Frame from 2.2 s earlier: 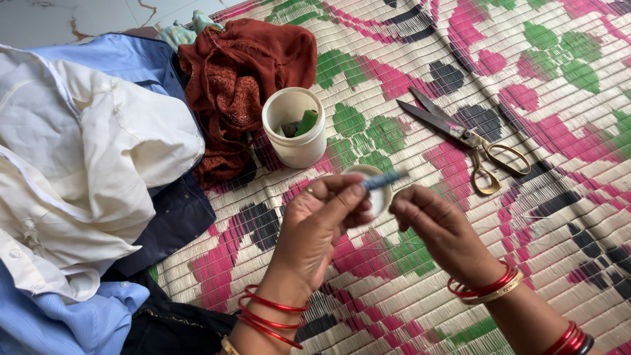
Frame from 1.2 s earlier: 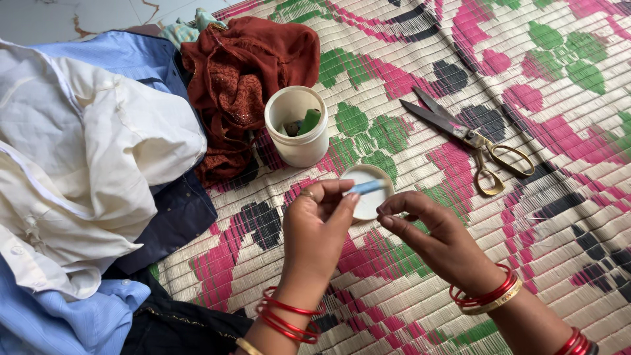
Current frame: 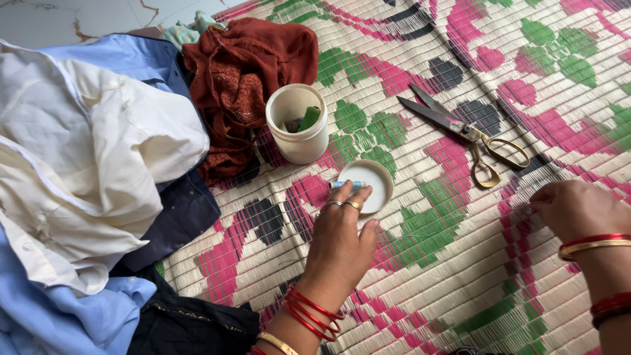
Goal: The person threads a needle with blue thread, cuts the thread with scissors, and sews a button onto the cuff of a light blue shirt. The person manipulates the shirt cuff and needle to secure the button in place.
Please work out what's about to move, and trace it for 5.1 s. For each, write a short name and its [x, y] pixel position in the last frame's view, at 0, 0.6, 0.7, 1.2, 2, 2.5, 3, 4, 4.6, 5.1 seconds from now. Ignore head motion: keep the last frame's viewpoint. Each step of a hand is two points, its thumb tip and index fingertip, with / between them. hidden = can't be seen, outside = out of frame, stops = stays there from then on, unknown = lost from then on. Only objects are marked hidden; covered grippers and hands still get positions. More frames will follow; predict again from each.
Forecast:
sewing needle with thread: hidden hidden hidden [555, 184] [601, 163] [602, 159] hidden hidden hidden hidden
left hand: [376, 221]/[364, 189] [377, 226]/[367, 196] [379, 228]/[373, 200] [466, 219]/[454, 174] [456, 219]/[454, 204] [292, 195]/[296, 192] [234, 204]/[238, 200] [436, 199]/[434, 196] [454, 190]/[445, 188] [442, 219]/[437, 213]
right hand: [534, 207]/[539, 202] [531, 209]/[538, 210] [532, 207]/[547, 206] [554, 189]/[556, 179] [601, 167]/[591, 156] [605, 160]/[597, 155] outside/[620, 153] [510, 178]/[486, 169] [539, 170]/[522, 163] outside

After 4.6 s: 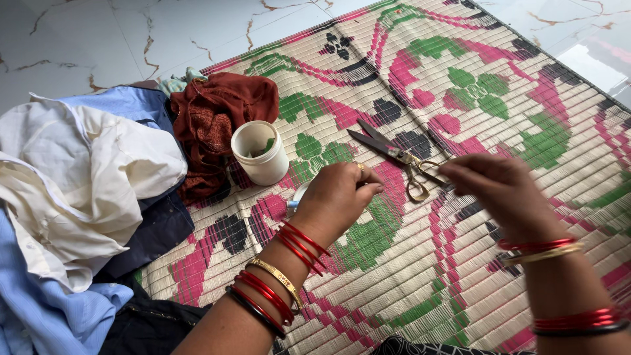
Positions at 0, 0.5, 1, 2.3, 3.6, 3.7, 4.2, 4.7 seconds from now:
light blue shirt with dark piping: [44, 308] [44, 308] [44, 308] [44, 308] [44, 308] [44, 308] outside outside
white shirt: [84, 179] [84, 179] [84, 179] [84, 179] [68, 167] [63, 166] stops
left hand: [382, 187]/[378, 187] [387, 219]/[386, 216] [388, 221]/[384, 204] [84, 212]/[48, 188] [92, 209]/[70, 193] [69, 214]/[41, 195] [12, 234]/outside outside
right hand: [451, 171]/[442, 168] [591, 142]/[597, 140] [607, 140]/[609, 132] [403, 209]/[397, 197] [389, 218]/[383, 205] stops

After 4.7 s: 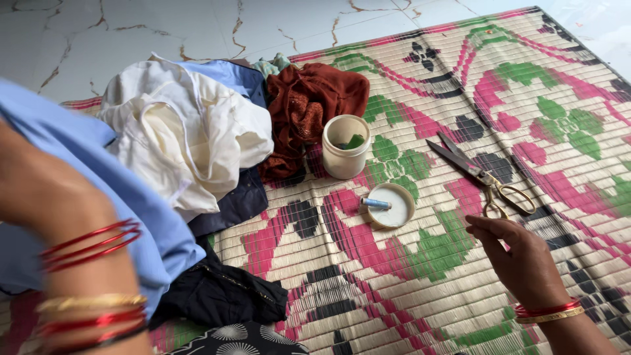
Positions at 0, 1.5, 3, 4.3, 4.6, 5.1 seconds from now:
light blue shirt with dark piping: [123, 207] [390, 234] [414, 235] [428, 238] [438, 244] [439, 246]
left hand: [31, 139]/[4, 127] [379, 250]/[399, 221] [390, 221]/[376, 204] [443, 238]/[444, 228] [439, 233]/[437, 233] [435, 232]/[428, 217]
right hand: [478, 233]/[471, 219] [444, 238]/[441, 227] [464, 237]/[461, 226] [465, 243]/[462, 234] [463, 246]/[455, 234] [449, 245]/[448, 238]

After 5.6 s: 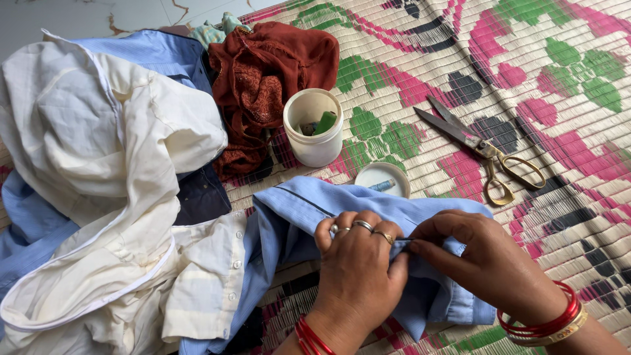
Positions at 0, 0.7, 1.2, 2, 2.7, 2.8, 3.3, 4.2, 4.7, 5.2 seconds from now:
sewing needle with thread: hidden hidden hidden hidden [390, 238] [393, 236] [402, 230] [394, 236] [397, 237] [401, 225]
light blue shirt with dark piping: [409, 247] [409, 243] [440, 227] [435, 225] [456, 217] [456, 218] [457, 216] [452, 217] [456, 217] [457, 214]
left hand: [406, 257]/[397, 234] [393, 245]/[377, 223] [315, 215]/[309, 206] [323, 281]/[327, 269] [373, 253]/[381, 231] [376, 249]/[381, 232] [384, 248]/[375, 231] [383, 241]/[373, 225] [392, 241]/[392, 229] [383, 241]/[378, 227]
right hand: [417, 250]/[414, 244] [443, 232]/[436, 218] [585, 164]/[577, 161] [474, 223]/[458, 195] [404, 262]/[391, 255] [395, 261]/[392, 253] [392, 255]/[399, 245] [396, 249]/[395, 259] [402, 244]/[394, 251] [406, 242]/[396, 236]

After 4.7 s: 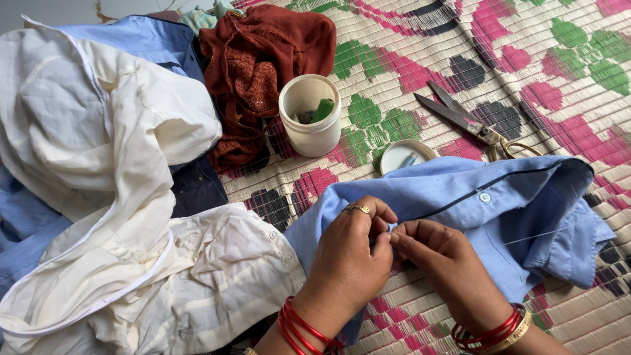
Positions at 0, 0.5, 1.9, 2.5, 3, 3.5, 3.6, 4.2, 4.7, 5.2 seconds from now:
sewing needle with thread: [393, 228] [397, 215] [420, 207] [416, 211] [413, 215] [413, 210] [411, 209] hidden hidden hidden
light blue shirt with dark piping: [454, 207] [455, 204] [451, 196] [455, 200] [451, 201] [450, 201] [450, 199] [434, 210] [444, 215] [436, 217]
left hand: [387, 233]/[387, 220] [378, 233]/[374, 219] [384, 233]/[381, 229] [385, 224]/[383, 224] [397, 229]/[393, 227] [398, 230]/[396, 220] [394, 227]/[393, 216] [376, 217]/[372, 211] [356, 206]/[356, 203] [336, 197]/[346, 194]
right hand: [398, 236]/[391, 242] [403, 234]/[393, 227] [407, 237]/[411, 224] [405, 236]/[408, 226] [408, 234]/[409, 238] [416, 226]/[403, 229] [415, 226]/[400, 225] [439, 210]/[436, 194] [472, 197]/[465, 172] [453, 215]/[449, 191]

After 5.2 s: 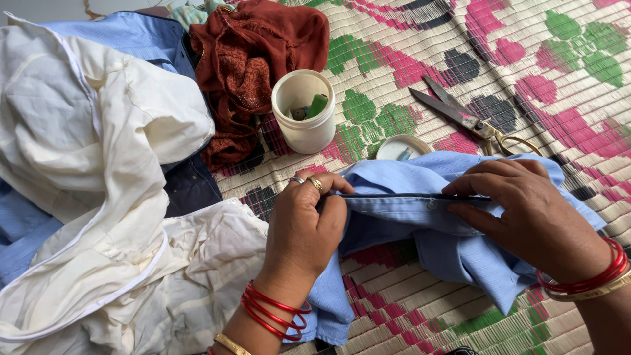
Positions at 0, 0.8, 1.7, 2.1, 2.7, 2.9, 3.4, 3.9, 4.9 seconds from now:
light blue shirt with dark piping: [434, 215] [432, 209] [434, 195] [435, 193] [433, 193] [431, 193] [427, 192] [416, 193] [416, 191]
left hand: [333, 196]/[343, 193] [418, 226]/[415, 211] [397, 220]/[381, 197] [396, 219]/[376, 195] [404, 221]/[408, 200] [401, 223]/[405, 195] [391, 219]/[392, 192] [391, 221]/[391, 199] [394, 215]/[394, 192]
right hand: [450, 213]/[446, 189] [436, 229]/[430, 214] [411, 233]/[416, 221] [414, 228]/[417, 222] [416, 221]/[414, 229] [417, 222]/[406, 222] [419, 227]/[408, 214] [413, 226]/[412, 199] [411, 223]/[414, 202]

